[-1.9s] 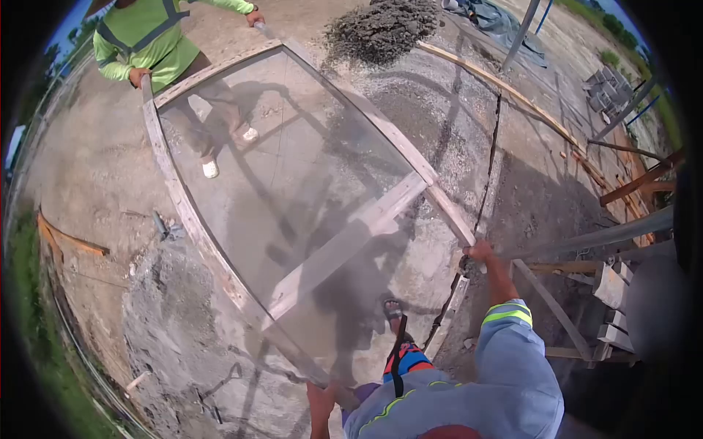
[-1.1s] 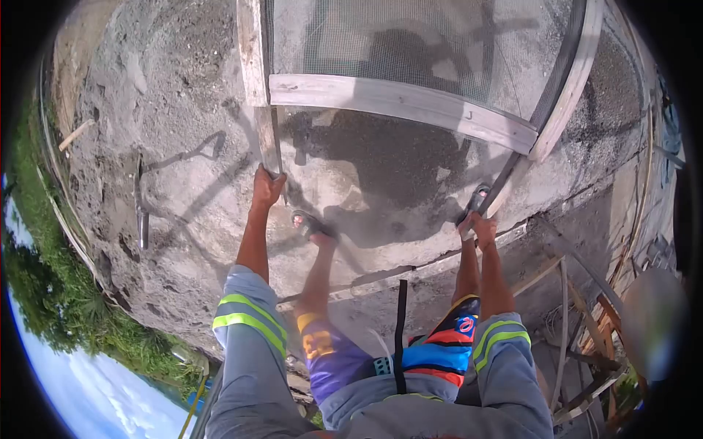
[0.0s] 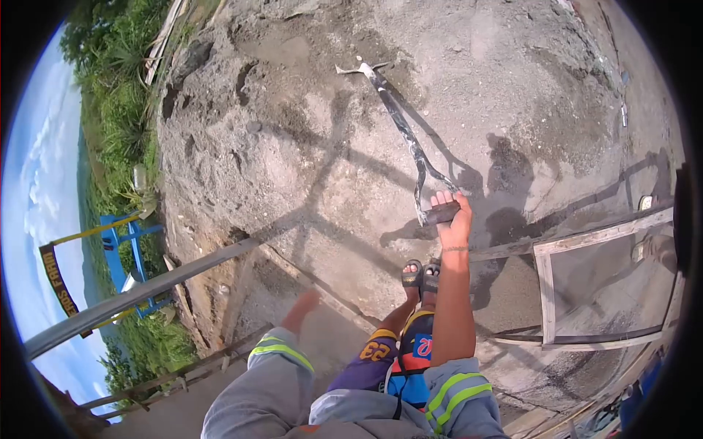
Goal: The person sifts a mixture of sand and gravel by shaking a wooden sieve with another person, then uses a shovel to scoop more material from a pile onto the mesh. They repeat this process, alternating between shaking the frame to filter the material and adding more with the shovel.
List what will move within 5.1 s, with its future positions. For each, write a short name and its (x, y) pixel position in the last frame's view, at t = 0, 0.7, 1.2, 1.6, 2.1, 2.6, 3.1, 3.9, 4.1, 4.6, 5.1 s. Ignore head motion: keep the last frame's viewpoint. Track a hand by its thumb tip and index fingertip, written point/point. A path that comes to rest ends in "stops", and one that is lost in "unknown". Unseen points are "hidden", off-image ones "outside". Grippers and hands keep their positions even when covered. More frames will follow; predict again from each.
shovel with black D-handle: (401, 123) (395, 128) (383, 143) (383, 202) (454, 294) (528, 308) (564, 320) (425, 111) (393, 75) (390, 104) (405, 190)
left hand: (321, 301)/(319, 297) (390, 91)/(390, 101) (386, 110)/(384, 116) (401, 164)/(396, 169) (503, 297)/(495, 301) (571, 338)/(564, 332) (594, 348)/(598, 329) (429, 82)/(426, 88) (398, 40)/(396, 45) (399, 72)/(397, 75) (416, 167)/(413, 168)
right hand: (462, 195)/(456, 193) (454, 208)/(447, 214) (468, 269)/(446, 270) (439, 392)/(440, 388) outside/(412, 434) (428, 426)/(421, 419) (442, 389)/(431, 390) (506, 228)/(479, 231) (446, 134)/(427, 134) (438, 195)/(418, 193) (451, 354)/(428, 354)

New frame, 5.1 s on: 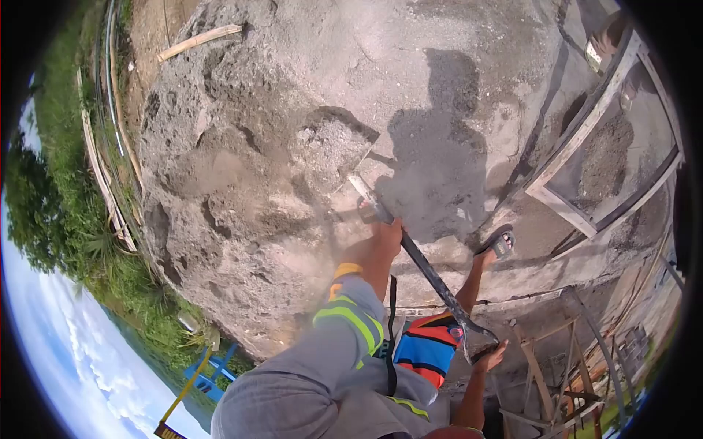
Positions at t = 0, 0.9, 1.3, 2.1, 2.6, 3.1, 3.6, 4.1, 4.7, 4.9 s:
wooden-framed mesh sieve: (610, 148) (610, 148) (610, 148) (610, 148) (610, 148) (610, 148) (559, 177) (573, 201) (664, 253) hidden
shovel with black D-handle: (404, 239) (549, 267) (559, 221) (427, 214) (266, 155) stops
left hand: (400, 220)/(398, 221) (596, 279)/(591, 275) (625, 250)/(622, 233) (442, 213)/(444, 214) (374, 237)/(375, 231) (513, 220)/(503, 209) (515, 209)/(501, 199) (516, 229)/(510, 222) (519, 332)/(509, 321) (569, 316)/(561, 297)
right hand: (508, 340)/(492, 347) (556, 386)/(545, 391) (526, 352)/(516, 359) (596, 308)/(582, 325) (323, 166)/(321, 174) (553, 266)/(553, 267) (567, 248)/(571, 250) (569, 270)/(570, 269) (562, 358)/(562, 356) (598, 357)/(597, 352)

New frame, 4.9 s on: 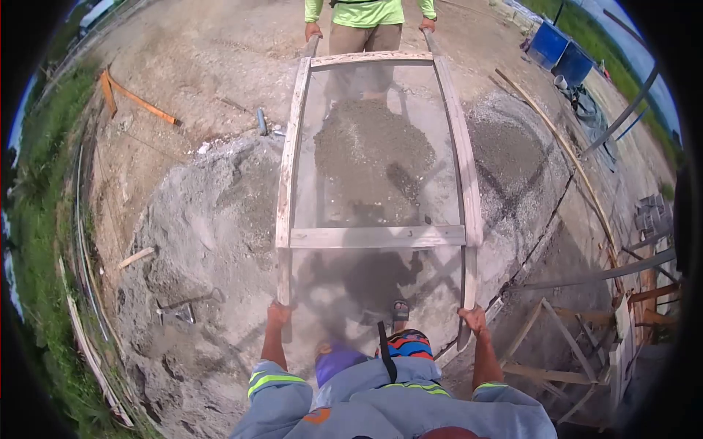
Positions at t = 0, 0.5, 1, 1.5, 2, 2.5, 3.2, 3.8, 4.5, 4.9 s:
wooden-framed mesh sieve: (379, 145) (375, 176) (369, 133) (378, 195) (380, 138) (385, 176) (387, 190) (384, 147) (378, 110) (385, 186)
left hand: (296, 305)/(283, 300) (291, 348)/(286, 350) (275, 286)/(269, 292) (292, 369)/(287, 370) (292, 305)/(287, 308) (300, 348)/(296, 352) (304, 370)/(297, 371) (299, 324)/(294, 329) (280, 275)/(276, 283) (304, 370)/(295, 367)
right hand: (459, 311)/(464, 308) (449, 355)/(450, 362) (472, 289)/(472, 295) (450, 371)/(457, 373) (483, 299)/(482, 306) (461, 345)/(462, 348) (464, 368)/(469, 369) (473, 313)/(476, 318) (484, 272)/(484, 279) (463, 364)/(466, 369)

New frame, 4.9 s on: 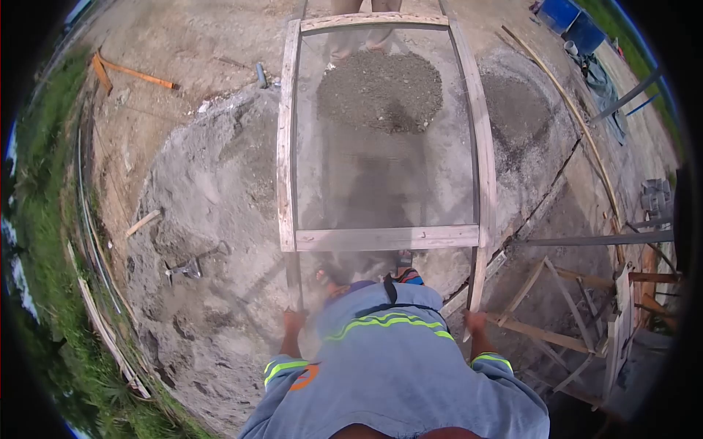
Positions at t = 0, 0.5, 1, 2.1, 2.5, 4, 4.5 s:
wooden-framed mesh sieve: (382, 123) (381, 56) (387, 125) (382, 83) (382, 88) (384, 69) (386, 131)
left hand: (307, 313)/(299, 311) (284, 209)/(278, 218) (310, 313)/(301, 312) (300, 257)/(295, 260) (300, 266)/(295, 271) (294, 235)/(290, 239) (310, 323)/(301, 321)
right hand: (464, 311)/(467, 316) (484, 208)/(485, 216) (466, 312)/(470, 314) (473, 257)/(473, 261) (473, 260)/(476, 265) (480, 234)/(482, 236) (468, 321)/(472, 322)

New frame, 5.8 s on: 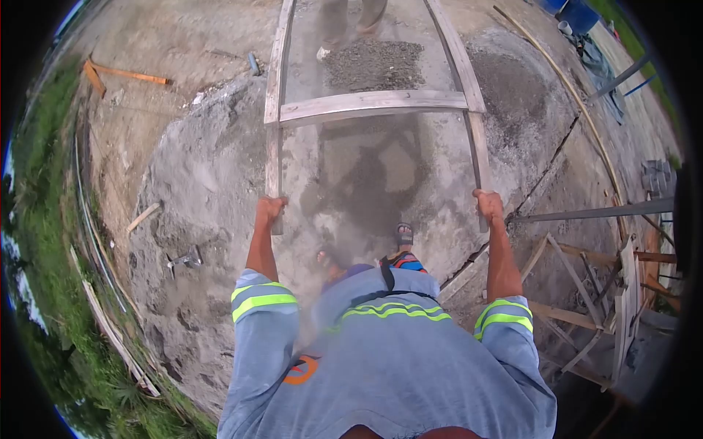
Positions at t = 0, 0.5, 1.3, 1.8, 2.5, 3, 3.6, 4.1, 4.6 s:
wooden-framed mesh sieve: (368, 38) (371, 84) (370, 74) (365, 31) (390, 67) (379, 44) (326, 59) (522, 16) (450, 32)
left hand: (284, 201)/(280, 209) (304, 295)/(298, 296) (303, 280)/(297, 282) (285, 197)/(281, 204) (314, 271)/(308, 276) (334, 213)/(323, 214) (219, 250)/(212, 254) (517, 158)/(505, 164) (400, 198)/(388, 194)
right hand: (476, 192)/(478, 200) (466, 287)/(469, 290) (465, 273)/(468, 276) (476, 190)/(479, 197) (477, 260)/(479, 261) (495, 184)/(500, 195) (401, 235)/(405, 240) (604, 124)/(606, 126) (508, 172)/(514, 173)

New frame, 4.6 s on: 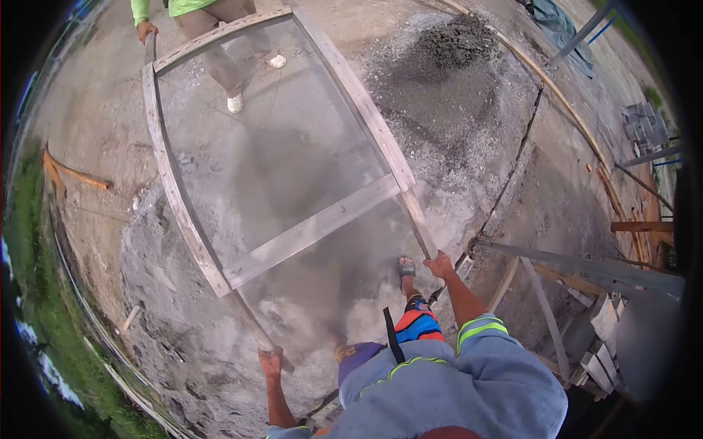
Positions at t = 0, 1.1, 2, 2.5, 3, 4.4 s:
wooden-framed mesh sieve: (269, 137) (277, 239) (248, 215) stops
shovel with black D-handle: (170, 351) (170, 351) (172, 354) (179, 362) (205, 360) (240, 291)
left hand: (279, 348)/(270, 341) (268, 308)/(261, 306) (215, 388)/(219, 387) (182, 363)/(189, 360) (193, 353)/(195, 354) (212, 298)/(205, 294)
right hand: (425, 260)/(438, 251) (360, 278)/(364, 275) (174, 355)/(177, 354) (193, 369)/(194, 368) (229, 365)/(230, 372) (274, 388)/(273, 393)

